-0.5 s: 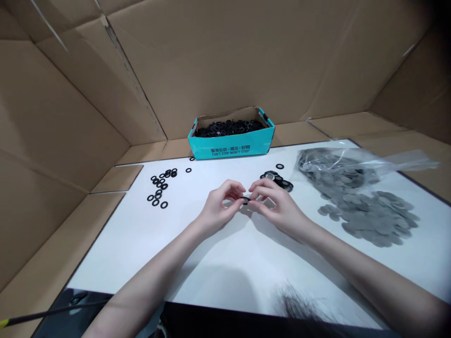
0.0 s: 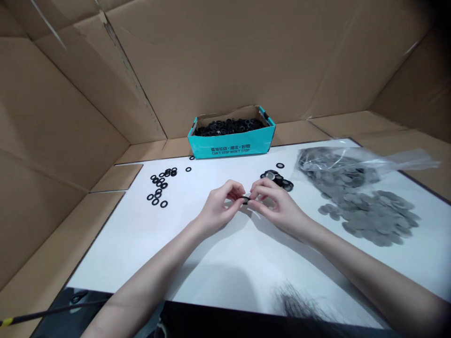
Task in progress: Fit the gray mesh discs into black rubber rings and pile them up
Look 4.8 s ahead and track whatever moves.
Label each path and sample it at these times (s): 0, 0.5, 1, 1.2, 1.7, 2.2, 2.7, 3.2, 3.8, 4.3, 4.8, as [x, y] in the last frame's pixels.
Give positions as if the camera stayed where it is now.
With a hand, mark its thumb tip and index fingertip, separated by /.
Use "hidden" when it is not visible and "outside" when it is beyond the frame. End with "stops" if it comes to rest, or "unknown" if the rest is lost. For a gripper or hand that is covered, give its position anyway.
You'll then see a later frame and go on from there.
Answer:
left hand: [243, 200]/[243, 197] [244, 200]/[242, 198] [245, 201]/[242, 198] [245, 200]/[242, 197] [241, 204]/[247, 204] [242, 205]/[246, 200] [246, 204]/[247, 202] stops

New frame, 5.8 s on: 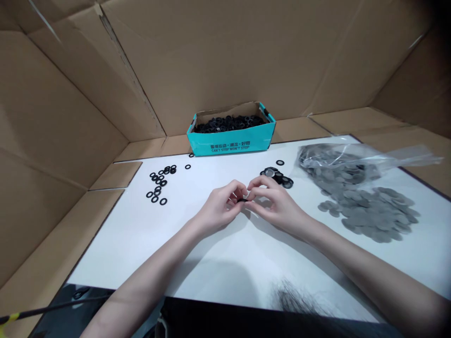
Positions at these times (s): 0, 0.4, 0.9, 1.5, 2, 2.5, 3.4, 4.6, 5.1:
black rubber ring with mesh: [243, 200] [242, 198] [243, 198] [245, 198] [247, 199] [247, 199] [277, 170] hidden hidden
left hand: [244, 203]/[246, 199] [243, 201]/[248, 196] [245, 200]/[246, 194] [255, 206]/[250, 190] [252, 204]/[256, 192] [252, 204]/[257, 192] [206, 169]/[206, 157] [165, 180]/[166, 172] [168, 175]/[168, 170]
right hand: [246, 201]/[249, 205] [248, 198]/[249, 201] [249, 198]/[250, 203] [243, 198]/[248, 205] [245, 199]/[240, 200] [244, 199]/[243, 202] [280, 171]/[278, 169] [351, 196]/[354, 196] [365, 191]/[367, 191]

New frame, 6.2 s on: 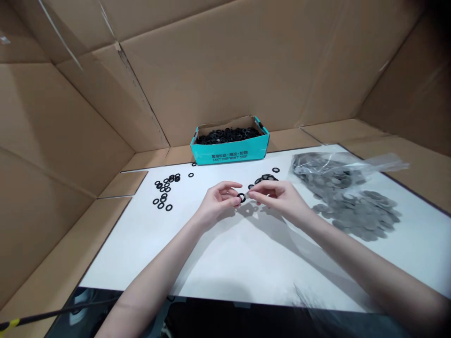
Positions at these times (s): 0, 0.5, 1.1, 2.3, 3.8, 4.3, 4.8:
gray mesh disc: [248, 193] [246, 198] [246, 199] [246, 202] stops
left hand: [244, 201]/[241, 188] [249, 202]/[246, 192] [246, 200]/[245, 193] [244, 205]/[248, 203] [247, 207]/[246, 204] stops
right hand: [249, 193]/[249, 197] [249, 196]/[245, 201] [250, 201]/[249, 205] [251, 203]/[252, 209] stops

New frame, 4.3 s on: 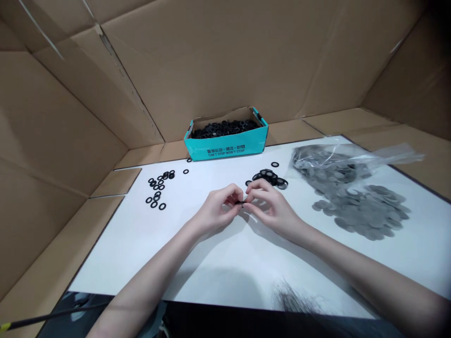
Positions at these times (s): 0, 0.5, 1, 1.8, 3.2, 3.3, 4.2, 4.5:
black rubber ring: [240, 203] [241, 203] [242, 204] [241, 205] [245, 204] [245, 203] [247, 202] [269, 174]
gray mesh disc: [240, 202] [241, 202] [242, 203] [241, 204] [245, 204] [245, 203] [247, 202] [269, 174]
left hand: [241, 207]/[241, 205] [242, 206]/[240, 204] [241, 207]/[239, 207] [242, 208]/[242, 206] [252, 211]/[248, 195] [251, 211]/[249, 196] [244, 207]/[253, 194] [213, 179]/[214, 167]
right hand: [245, 203]/[248, 208] [245, 203]/[246, 207] [247, 203]/[251, 210] [245, 203]/[245, 207] [242, 205]/[241, 210] [242, 204]/[239, 208] [243, 201]/[241, 203] [270, 176]/[270, 175]

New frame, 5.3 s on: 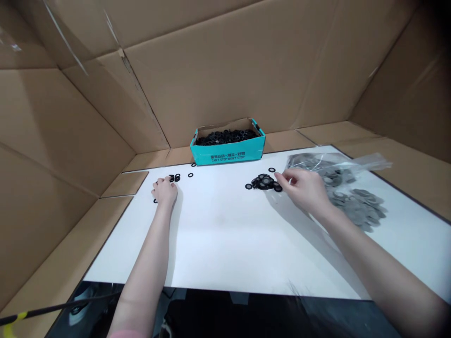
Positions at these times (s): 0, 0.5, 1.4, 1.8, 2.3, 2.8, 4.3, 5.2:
black rubber ring: hidden hidden [163, 176] [208, 183] [236, 201] stops
gray mesh disc: hidden hidden [334, 192] [257, 189] [239, 201] [241, 201] stops
left hand: [172, 184]/[172, 179] [168, 185]/[171, 180] [166, 178]/[167, 171] [211, 182]/[209, 176] [240, 201]/[240, 195] [244, 201]/[243, 197] [240, 197]/[239, 191] [242, 196]/[239, 194]
right hand: [277, 175]/[284, 187] [334, 194]/[340, 194] [332, 191]/[338, 191] [260, 191]/[260, 190] [241, 202]/[241, 201] [243, 203]/[242, 201] [242, 195]/[241, 200] [246, 195]/[243, 192]

